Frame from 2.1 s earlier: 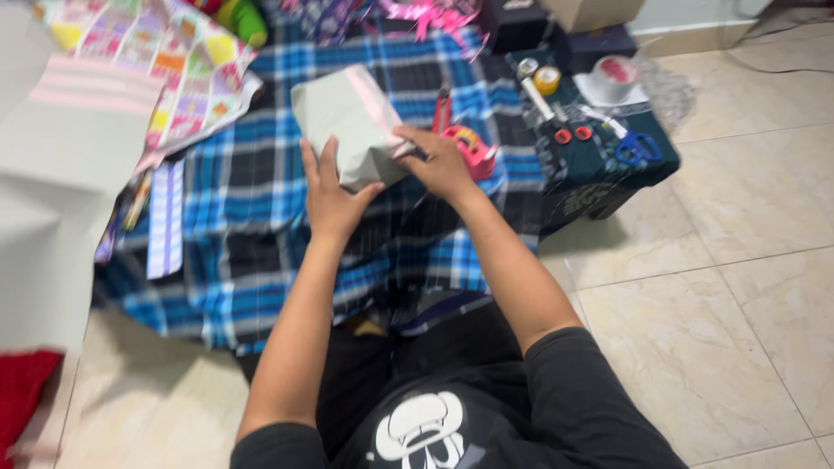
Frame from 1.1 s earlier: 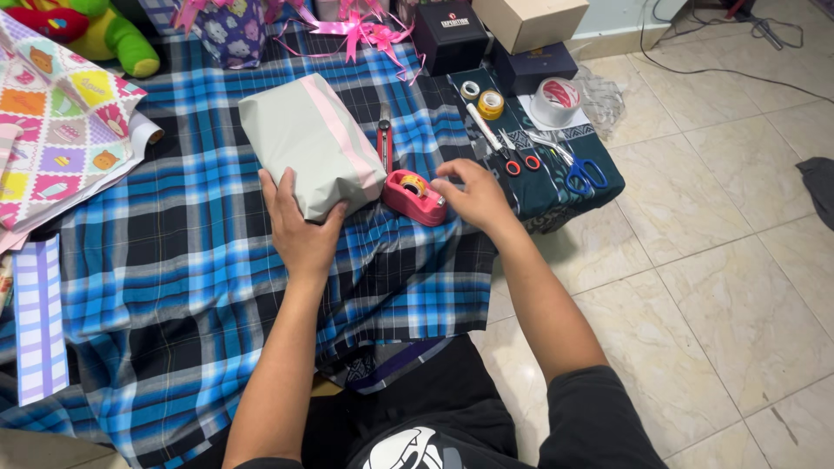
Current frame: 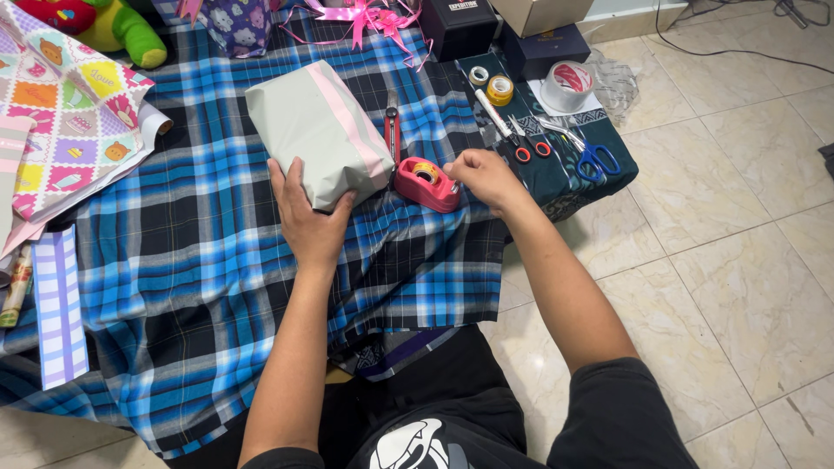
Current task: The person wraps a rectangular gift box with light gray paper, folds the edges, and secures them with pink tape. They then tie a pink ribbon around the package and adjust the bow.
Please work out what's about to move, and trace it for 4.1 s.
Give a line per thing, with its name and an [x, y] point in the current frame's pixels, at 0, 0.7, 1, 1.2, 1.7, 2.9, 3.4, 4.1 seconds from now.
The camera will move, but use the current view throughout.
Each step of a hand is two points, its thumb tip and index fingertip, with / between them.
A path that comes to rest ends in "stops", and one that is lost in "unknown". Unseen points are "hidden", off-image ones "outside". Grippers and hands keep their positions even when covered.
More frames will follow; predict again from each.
pink tape dispenser: [426, 185] [433, 183] [432, 191] [432, 193] [430, 200] [438, 202] stops
left hand: [355, 195]/[295, 160] [354, 194]/[295, 158] [354, 194]/[294, 157] [354, 194]/[294, 158] [353, 195]/[294, 158] [340, 201]/[335, 191] [349, 199]/[341, 196] [353, 202]/[346, 203]
right hand: [447, 168]/[455, 178] [464, 187]/[466, 195] [468, 188]/[468, 193] [467, 186]/[466, 190] [467, 185]/[464, 189] [363, 205]/[347, 190] [367, 208]/[350, 192] [356, 211]/[354, 196]

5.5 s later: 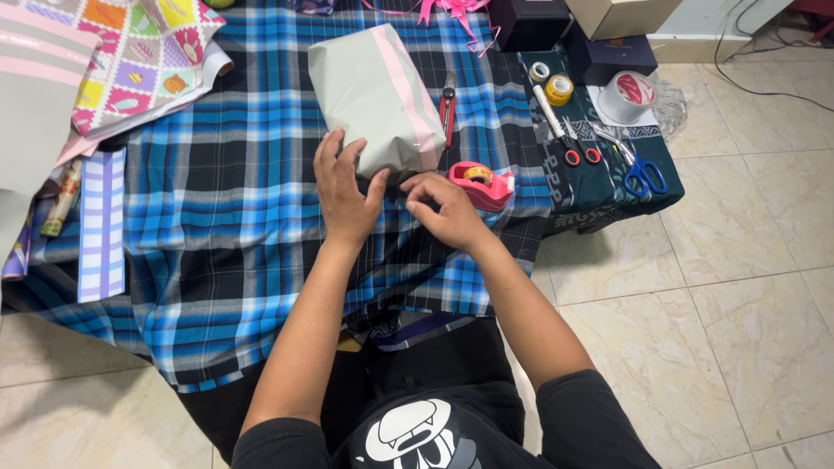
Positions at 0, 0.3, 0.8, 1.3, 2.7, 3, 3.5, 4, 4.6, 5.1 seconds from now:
gift box wrapped in gray paper with pink stripes: [375, 102] [378, 98] [367, 97] [364, 102] [367, 106] [367, 106] [366, 96] [368, 97] [358, 104] [352, 120]
left hand: [387, 172]/[360, 141] [389, 173]/[362, 142] [381, 172]/[355, 146] [379, 172]/[350, 144] [379, 172]/[351, 145] [380, 173]/[352, 145] [379, 171]/[350, 142] [379, 172]/[350, 142] [353, 142]/[315, 100] [336, 116]/[284, 82]
right hand: [410, 207]/[412, 205] [402, 213]/[406, 206] [410, 211]/[414, 208] [400, 216]/[404, 211] [390, 195]/[403, 194] [390, 189]/[404, 191] [403, 194]/[410, 187] [408, 167]/[420, 166] [407, 147]/[416, 138] [378, 139]/[416, 110]

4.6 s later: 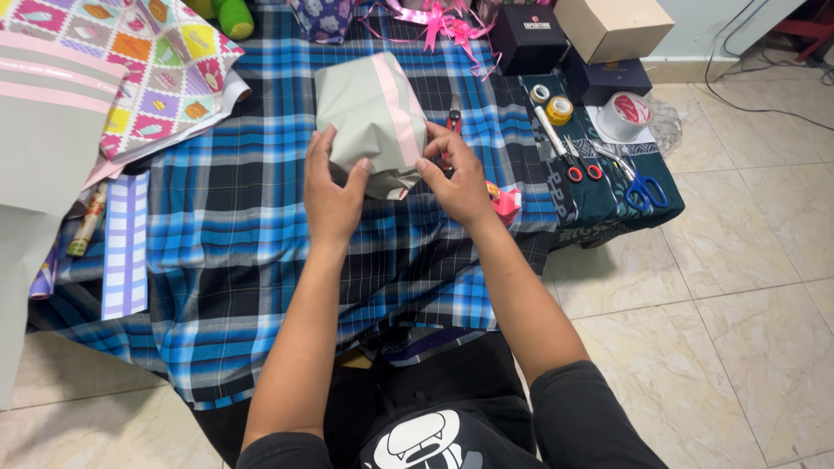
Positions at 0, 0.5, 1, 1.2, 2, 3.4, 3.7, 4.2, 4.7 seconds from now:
gift box wrapped in gray paper with pink stripes: [371, 125] [368, 140] [375, 126] [375, 126] [372, 98] [366, 90] stops
left hand: [367, 160]/[331, 123] [354, 136]/[305, 107] [372, 155]/[317, 99] [359, 146]/[312, 102] [378, 120]/[314, 83] [366, 104]/[326, 51] [371, 106]/[327, 64] [372, 106]/[325, 58] [332, 86]/[333, 44]
right hand: [418, 163]/[426, 155] [391, 157]/[428, 129] [386, 149]/[431, 120] [391, 146]/[437, 115] [404, 114]/[441, 89] [415, 65]/[426, 56] [423, 49]/[433, 44] [395, 68]/[416, 44] [391, 71]/[422, 48]

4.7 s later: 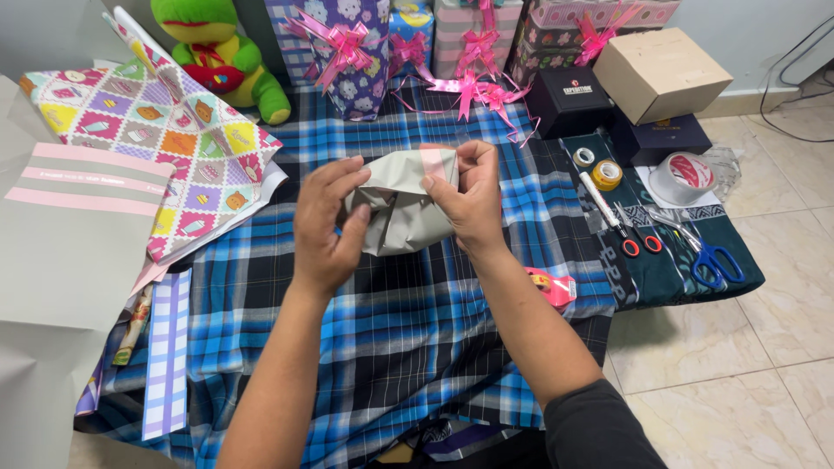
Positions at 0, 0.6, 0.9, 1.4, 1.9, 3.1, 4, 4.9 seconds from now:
left hand: [366, 208]/[365, 174] [351, 201]/[354, 196] [367, 211]/[357, 208] [387, 195]/[339, 166] [386, 184]/[355, 154] [404, 212]/[401, 187] [401, 213]/[398, 193] [409, 201]/[399, 203]
right hand: [426, 179]/[458, 150] [420, 179]/[453, 148] [420, 180]/[453, 148] [428, 175]/[459, 148] [430, 177]/[459, 150] [465, 176]/[455, 186] [419, 200]/[432, 201] [417, 205]/[433, 207]

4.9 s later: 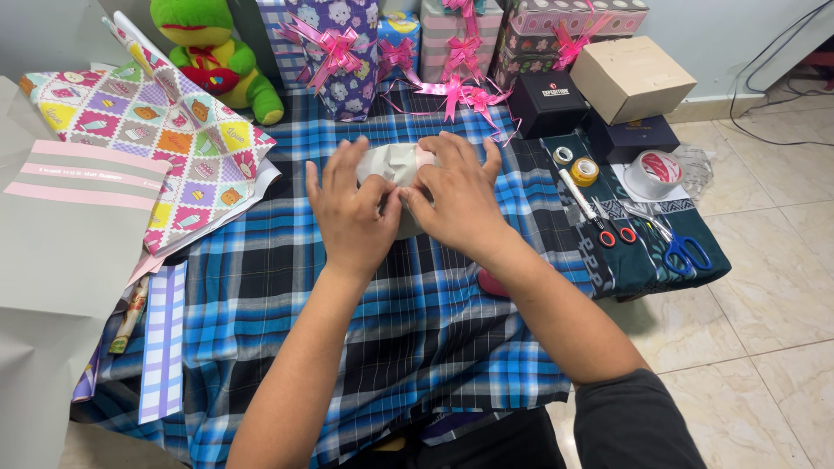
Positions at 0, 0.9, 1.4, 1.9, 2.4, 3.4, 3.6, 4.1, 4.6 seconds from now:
gift box wrapped in gray paper with pink stripes: [395, 185] [411, 182] [410, 182] [406, 180] [402, 196] [406, 196] [407, 196] [398, 196] [393, 193]
left hand: [397, 191]/[388, 193] [403, 186]/[393, 189] [404, 185]/[393, 188] [402, 184]/[390, 173] [383, 203]/[366, 168] [399, 214]/[367, 172] [394, 209]/[369, 162] [394, 218]/[400, 198] [405, 237]/[390, 195]
right hand: [405, 195]/[420, 196] [439, 174]/[451, 179] [424, 182]/[446, 135] [418, 182]/[442, 128] [432, 185]/[442, 137] [422, 208]/[457, 153] [414, 210]/[455, 153] [416, 210]/[444, 153] [426, 201]/[443, 149]

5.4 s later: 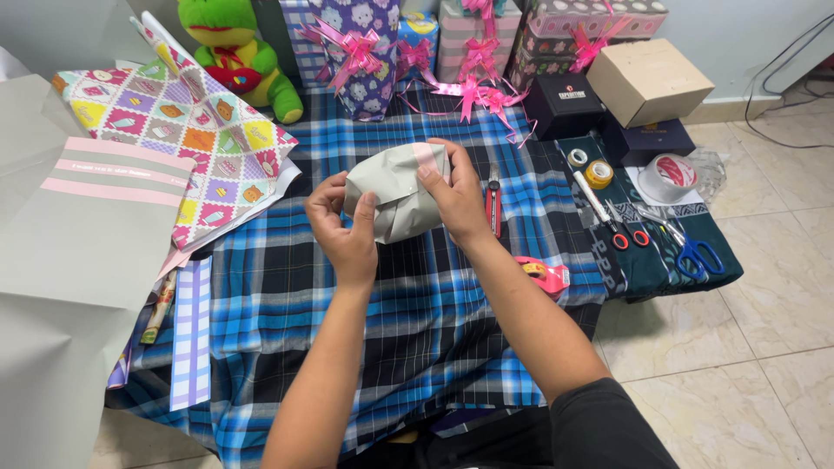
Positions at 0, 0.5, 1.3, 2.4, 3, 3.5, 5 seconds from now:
gift box wrapped in gray paper with pink stripes: [397, 191] [407, 190] [417, 187] [419, 183] [426, 184] [434, 179] [433, 184]
pink tape dispenser: [542, 276] [542, 276] [542, 276] [542, 276] [542, 276] [542, 276] [539, 231]
left hand: [370, 195]/[343, 184] [395, 185]/[364, 162] [411, 193]/[365, 167] [422, 200]/[405, 200] [421, 192]/[416, 176] [423, 193]/[418, 179] [427, 200]/[418, 191]
right hand: [421, 169]/[426, 144] [431, 166]/[435, 137] [439, 165]/[445, 138] [437, 177]/[451, 143] [453, 205]/[451, 158] [496, 199]/[502, 157] [541, 217]/[540, 225]

